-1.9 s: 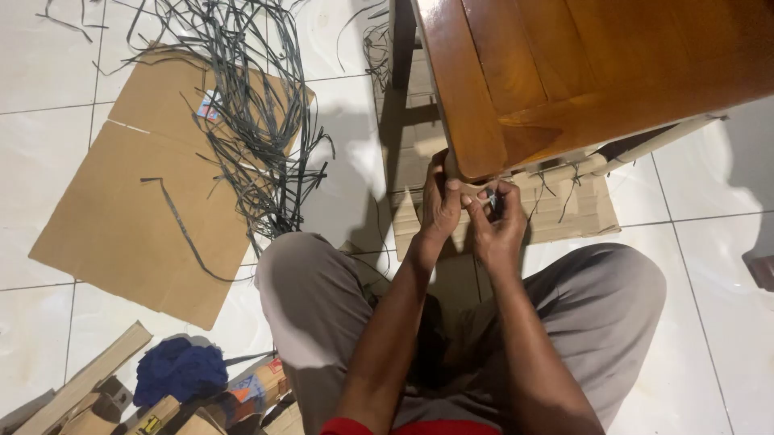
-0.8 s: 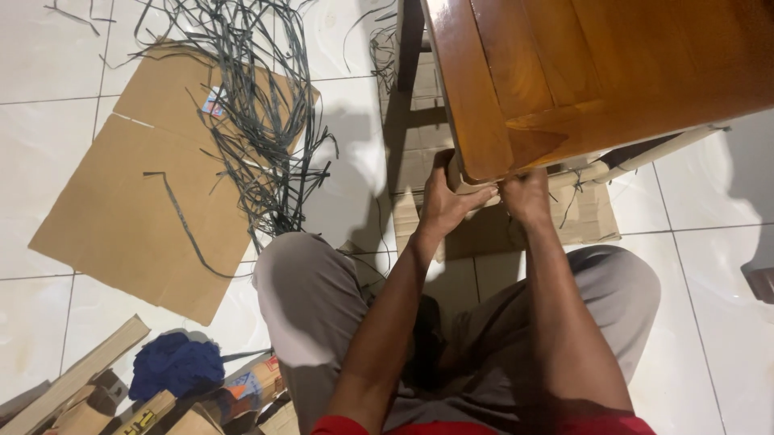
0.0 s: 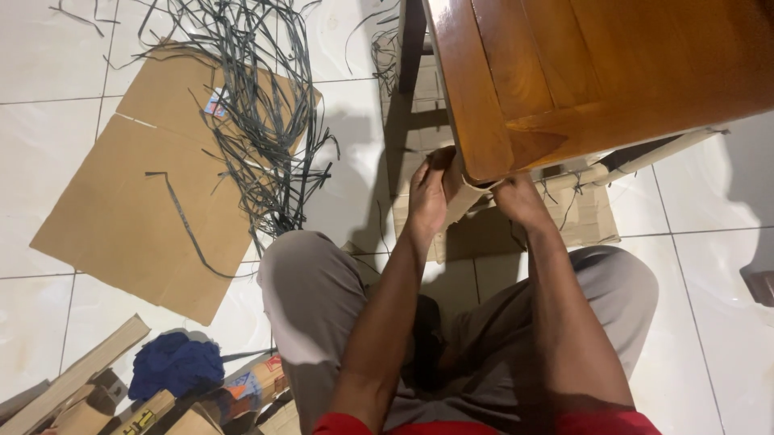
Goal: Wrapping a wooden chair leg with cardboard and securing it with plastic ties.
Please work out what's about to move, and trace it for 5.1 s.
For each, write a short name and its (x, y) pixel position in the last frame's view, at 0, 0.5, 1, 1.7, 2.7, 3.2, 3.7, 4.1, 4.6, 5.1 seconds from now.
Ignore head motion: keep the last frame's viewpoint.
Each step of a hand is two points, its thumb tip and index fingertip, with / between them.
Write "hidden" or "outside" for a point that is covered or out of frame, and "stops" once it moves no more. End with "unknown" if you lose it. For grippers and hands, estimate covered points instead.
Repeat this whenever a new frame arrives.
black plastic tie: (516, 234) (474, 191) (465, 196) (464, 199) (459, 205) (456, 205) (456, 201) (455, 203) (454, 202) (451, 196)
left hand: (444, 154)/(453, 147) (413, 167)/(422, 161) (436, 183)/(439, 172) (455, 209)/(451, 204) (457, 215)/(455, 208) (455, 223)/(455, 213) (448, 207)/(453, 202) (445, 204)/(450, 202) (448, 209)/(449, 206) (422, 184)/(444, 195)
right hand: (501, 181)/(491, 183) (492, 199)/(487, 210) (462, 202)/(460, 206) (459, 204)/(464, 203) (459, 202)/(469, 211) (461, 203)/(461, 214) (465, 207)/(460, 212) (466, 215)/(457, 207) (461, 215)/(455, 210) (458, 204)/(459, 209)

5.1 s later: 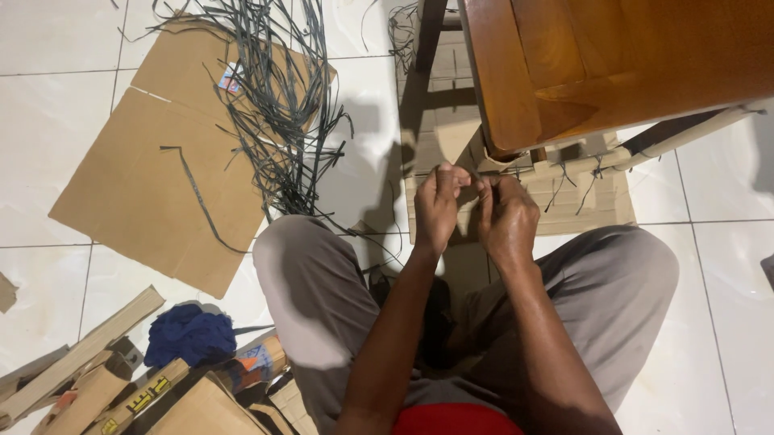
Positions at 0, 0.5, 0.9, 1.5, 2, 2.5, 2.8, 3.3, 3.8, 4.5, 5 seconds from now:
black plastic tie: (475, 176) (480, 174) (480, 175) (479, 181) (483, 174) (492, 179) (490, 179) (491, 174) (485, 172) stops
left hand: (446, 164)/(467, 176) (474, 169)/(476, 173) (475, 176)/(475, 173) (470, 183)/(470, 180) (464, 162)/(468, 163) (466, 172)/(468, 175) (468, 178)/(471, 179) (462, 159)/(465, 160) (473, 180)/(476, 183) (479, 180)/(485, 175) (473, 173)/(483, 171)
right hand: (482, 184)/(483, 189) (487, 181)/(487, 182) (483, 181)/(479, 179) (486, 189)/(486, 181) (496, 190)/(493, 189) (494, 200)/(484, 189) (497, 196)/(484, 194) (510, 191)/(490, 193) (496, 191)/(493, 178) (488, 181)/(482, 175) (492, 179)/(482, 174)

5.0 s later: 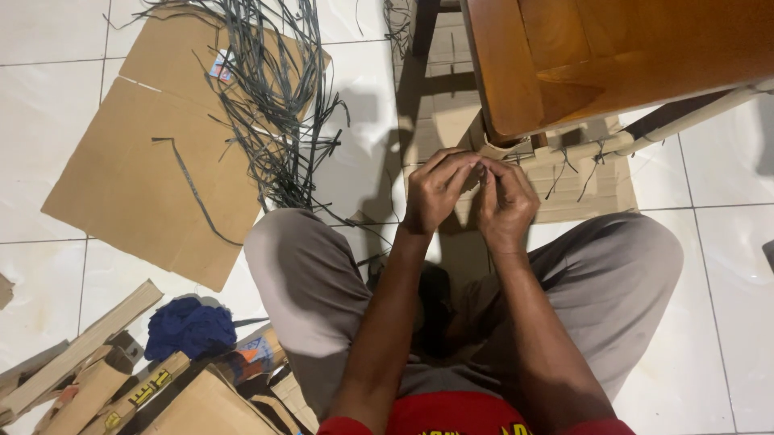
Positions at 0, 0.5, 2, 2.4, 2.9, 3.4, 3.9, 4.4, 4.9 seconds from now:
right hand: (488, 167)/(478, 162) (487, 165)/(495, 172) (481, 166)/(480, 163) (476, 168)/(474, 163) (477, 166)/(477, 166) (482, 176)/(480, 179) (479, 180)/(478, 188) stops

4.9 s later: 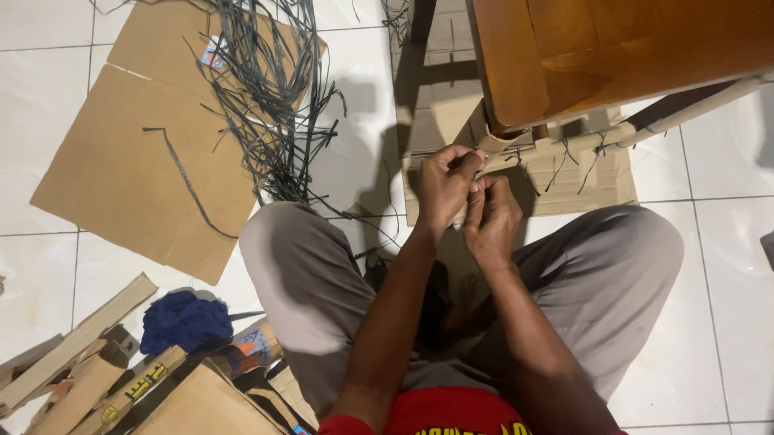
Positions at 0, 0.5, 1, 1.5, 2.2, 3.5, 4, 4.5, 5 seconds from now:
black plastic tie: hidden hidden hidden hidden hidden (396, 217) (428, 222) (471, 228) (483, 208)
left hand: (475, 155)/(479, 157) (478, 163)/(475, 156) (470, 171)/(463, 168) (447, 185)/(443, 183) (366, 197)/(351, 186) (395, 222)/(402, 212) (422, 229)/(425, 213) (462, 237)/(466, 228) (480, 219)/(479, 212)
right hand: (477, 181)/(476, 191) (479, 183)/(473, 192) (459, 199)/(456, 205) (443, 210)/(442, 213) (386, 252)/(384, 236) (407, 223)/(409, 223) (431, 218)/(433, 218) (497, 214)/(495, 215) (500, 207)/(497, 212)

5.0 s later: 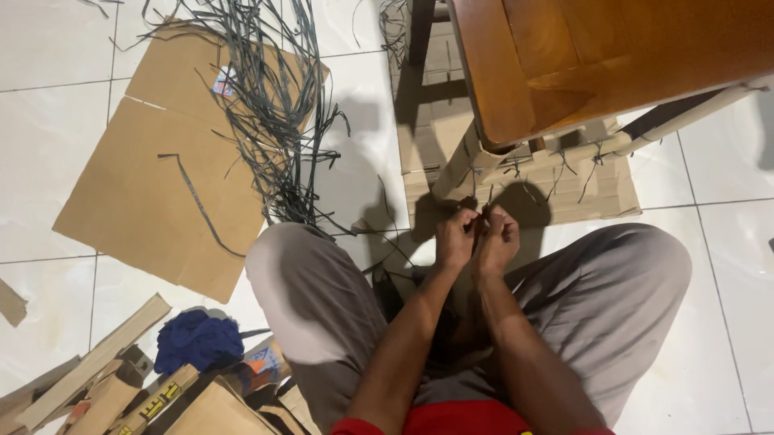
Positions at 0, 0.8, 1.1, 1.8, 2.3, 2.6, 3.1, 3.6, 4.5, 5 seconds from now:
black plastic tie: (481, 211) (485, 185) (495, 185) (478, 189) (476, 192) (465, 186) (466, 198) (463, 204) (457, 204) (455, 202)
left hand: (479, 223)/(477, 216) (464, 198)/(454, 196) (482, 188)/(459, 147) (481, 193)/(463, 161) (452, 149)/(460, 147) (431, 152)/(434, 153) (448, 193)/(446, 193) (461, 198)/(457, 198) (461, 212)/(456, 206) (452, 208)/(451, 200)
right hand: (498, 210)/(495, 215) (516, 195)/(514, 195) (523, 190)/(522, 191) (491, 179)/(487, 174) (493, 182)/(491, 187) (492, 178)/(490, 179) (485, 195)/(479, 207) (463, 219)/(458, 216) (462, 201)/(464, 198) (463, 201)/(465, 203)

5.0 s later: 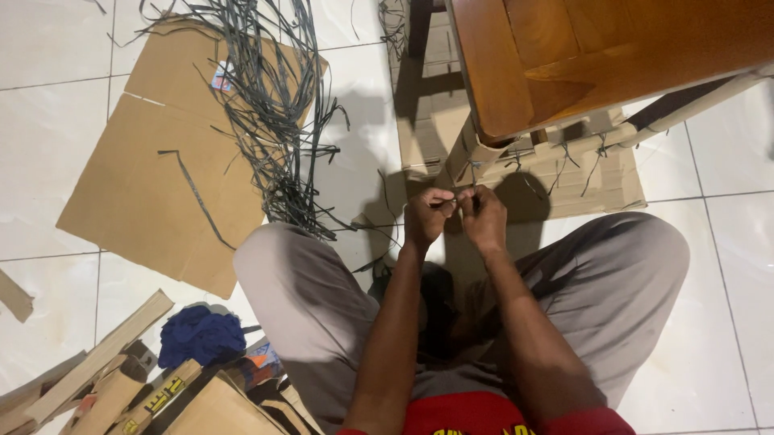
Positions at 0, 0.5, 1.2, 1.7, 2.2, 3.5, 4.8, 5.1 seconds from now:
black plastic tie: (456, 198) (456, 195) (453, 188) (456, 185) (454, 182) (458, 184) stops
left hand: (454, 204)/(452, 197) (449, 191)/(446, 193) (439, 181)/(451, 185) (457, 182)/(457, 182) (450, 184)/(453, 181) (428, 160)/(440, 165) (437, 185)/(438, 189) (432, 178)/(438, 181)
right hand: (464, 197)/(466, 199) (463, 205)/(458, 199) (460, 198)/(459, 200) (460, 190)/(455, 190) (459, 194)/(454, 192) (472, 199)/(470, 194) (483, 199)/(471, 196) (477, 203)/(465, 201)

